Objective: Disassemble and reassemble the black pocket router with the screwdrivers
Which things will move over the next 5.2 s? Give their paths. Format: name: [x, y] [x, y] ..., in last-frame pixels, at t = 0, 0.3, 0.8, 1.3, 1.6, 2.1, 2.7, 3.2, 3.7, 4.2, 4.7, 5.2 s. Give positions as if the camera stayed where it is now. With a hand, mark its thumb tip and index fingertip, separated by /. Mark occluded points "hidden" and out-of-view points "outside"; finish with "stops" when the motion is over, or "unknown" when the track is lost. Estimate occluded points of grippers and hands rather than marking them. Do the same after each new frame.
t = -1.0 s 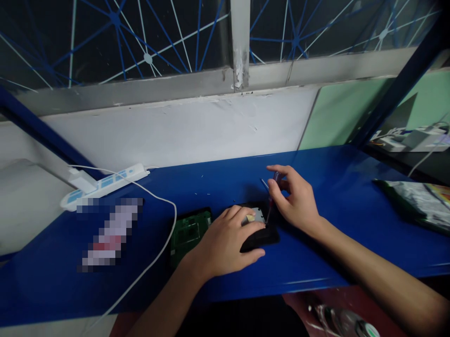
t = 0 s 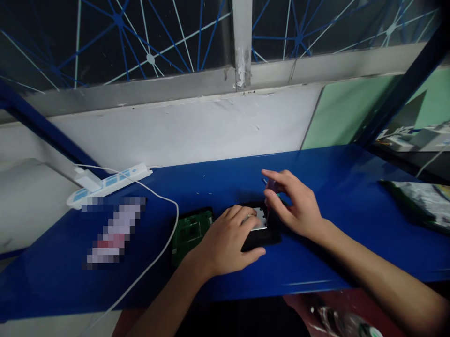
left hand: [264, 251]/[263, 226] [263, 250]/[258, 213] stops
right hand: [268, 194]/[262, 172] [279, 196]/[263, 173] [275, 197]/[266, 187] [266, 199]/[263, 186] [273, 192]/[266, 169] [274, 195]/[259, 178] [265, 197]/[259, 182] [266, 196]/[260, 180] [268, 194]/[262, 173] [269, 194]/[264, 173] [274, 193]/[263, 171] [274, 194]/[266, 167]

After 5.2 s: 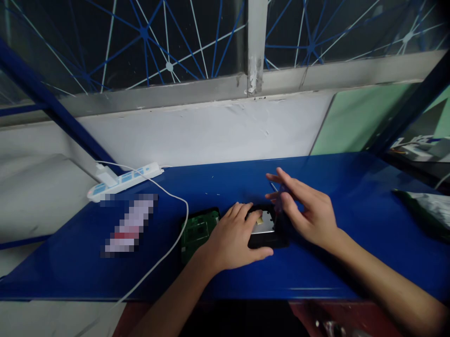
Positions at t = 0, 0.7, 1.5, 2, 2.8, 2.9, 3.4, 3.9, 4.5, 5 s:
purple and red handled screwdriver: [278, 202] [278, 201] [278, 203] [278, 201] [267, 191] [267, 192] [264, 192] [270, 195] [271, 206] [270, 206]
left hand: [271, 255]/[263, 215] [272, 255]/[263, 214] [271, 255]/[263, 212] [270, 255]/[263, 214] [273, 268]/[260, 227] [273, 268]/[260, 227] [277, 270]/[263, 222] [250, 251]/[246, 233] [255, 262]/[250, 237] [256, 261]/[252, 232]
right hand: [283, 197]/[277, 170] [280, 199]/[275, 174] [278, 202]/[271, 176] [277, 203]/[269, 181] [265, 195]/[271, 188] [264, 196]/[270, 190] [264, 196]/[269, 190] [273, 190]/[277, 181] [270, 196]/[277, 191] [269, 198]/[276, 193]

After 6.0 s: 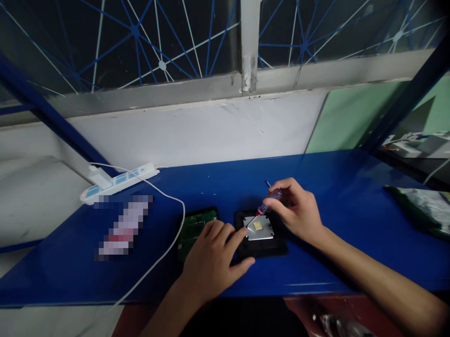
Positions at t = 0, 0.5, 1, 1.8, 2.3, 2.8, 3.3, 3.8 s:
purple and red handled screwdriver: [265, 206] [266, 206] [265, 207] [254, 205] [242, 205] [246, 204] stops
left hand: [251, 258]/[246, 233] [250, 259]/[248, 232] [250, 259]/[245, 235] [253, 258]/[247, 232] [254, 258]/[246, 236] [254, 260]/[245, 244] [253, 261]/[245, 249] [254, 261]/[245, 248]
right hand: [263, 199]/[272, 193] [263, 200]/[272, 193] [263, 200]/[271, 193] [256, 207]/[250, 188] [248, 208]/[234, 187] [251, 205]/[241, 186] [249, 205]/[244, 184] [251, 205]/[243, 182]

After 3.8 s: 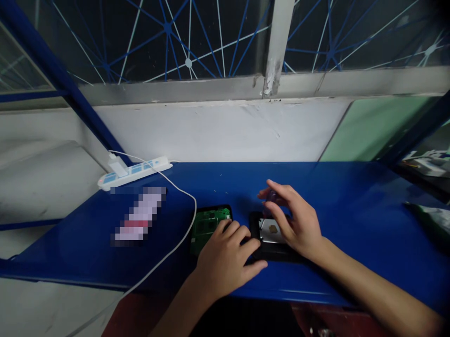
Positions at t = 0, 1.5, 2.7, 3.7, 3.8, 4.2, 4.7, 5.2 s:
purple and red handled screwdriver: [267, 204] [269, 205] [272, 206] [270, 204] [269, 205] [267, 205] [269, 204] [305, 172]
left hand: [266, 263]/[257, 249] [264, 261]/[263, 242] [263, 261]/[262, 238] [264, 261]/[262, 237] [263, 260]/[263, 240] [264, 262]/[265, 243] [263, 260]/[265, 244] [264, 260]/[268, 242]
right hand: [270, 206]/[267, 182] [269, 209]/[262, 191] [267, 208]/[265, 186] [274, 206]/[268, 181] [270, 207]/[265, 185] [267, 206]/[266, 194] [265, 206]/[263, 190] [302, 176]/[302, 168]

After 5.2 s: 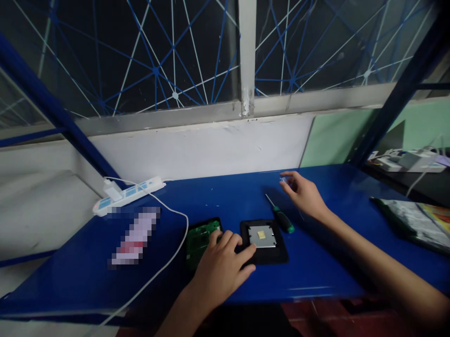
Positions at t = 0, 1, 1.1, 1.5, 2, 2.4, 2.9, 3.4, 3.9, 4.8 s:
purple and red handled screwdriver: [284, 181] [323, 182] hidden hidden hidden hidden hidden [301, 210] stops
green and black handled screwdriver: [281, 216] [281, 216] [281, 216] [297, 194] [301, 195] [302, 192] [305, 195] [308, 198] stops
black router cover with metal plate: [264, 241] [304, 227] [306, 228] [299, 234] [292, 233] [276, 229] stops
black router case shell: [202, 244] [202, 244] [202, 244] [202, 244] [202, 244] [210, 241] [249, 241] [245, 242] [242, 245] [241, 244]
green circuit board: [203, 242] [203, 242] [203, 242] [203, 242] [203, 242] [213, 237] [249, 238] [244, 238] [243, 240] [243, 235]
left hand: [255, 265]/[257, 248] [298, 248]/[295, 233] [298, 245]/[295, 232] [290, 255]/[286, 245] [287, 255]/[280, 246] [230, 258]/[219, 216] [266, 274]/[253, 214] [243, 272]/[238, 215] [243, 269]/[235, 214] [243, 270]/[231, 211]
right hand: [282, 184]/[282, 177] [315, 183]/[315, 179] [310, 181]/[308, 175] [296, 198]/[290, 194] [298, 198]/[298, 196] [294, 194]/[299, 192] [289, 192]/[289, 186] [264, 237]/[261, 215] [269, 270]/[262, 236] [267, 245]/[251, 214]

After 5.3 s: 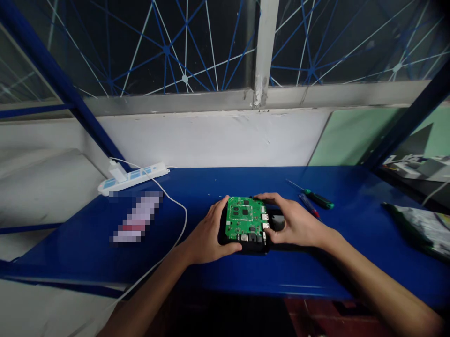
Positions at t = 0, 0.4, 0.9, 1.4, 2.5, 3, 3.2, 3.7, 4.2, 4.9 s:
green circuit board: [245, 219] [250, 215] [250, 207] [249, 209] [259, 202] [258, 202] [253, 198] [251, 204] stops
left hand: [240, 249]/[228, 195] [239, 240]/[237, 189] [243, 230]/[237, 187] [242, 231]/[237, 193] [258, 225]/[260, 181] [266, 232]/[243, 176] [255, 222]/[229, 173] [243, 224]/[237, 185] [242, 226]/[242, 191] [242, 223]/[244, 191]
right hand: [269, 230]/[258, 198] [273, 227]/[262, 195] [264, 233]/[258, 186] [261, 231]/[262, 184] [263, 240]/[271, 176] [260, 235]/[269, 176] [261, 226]/[272, 173] [264, 227]/[267, 177] stops

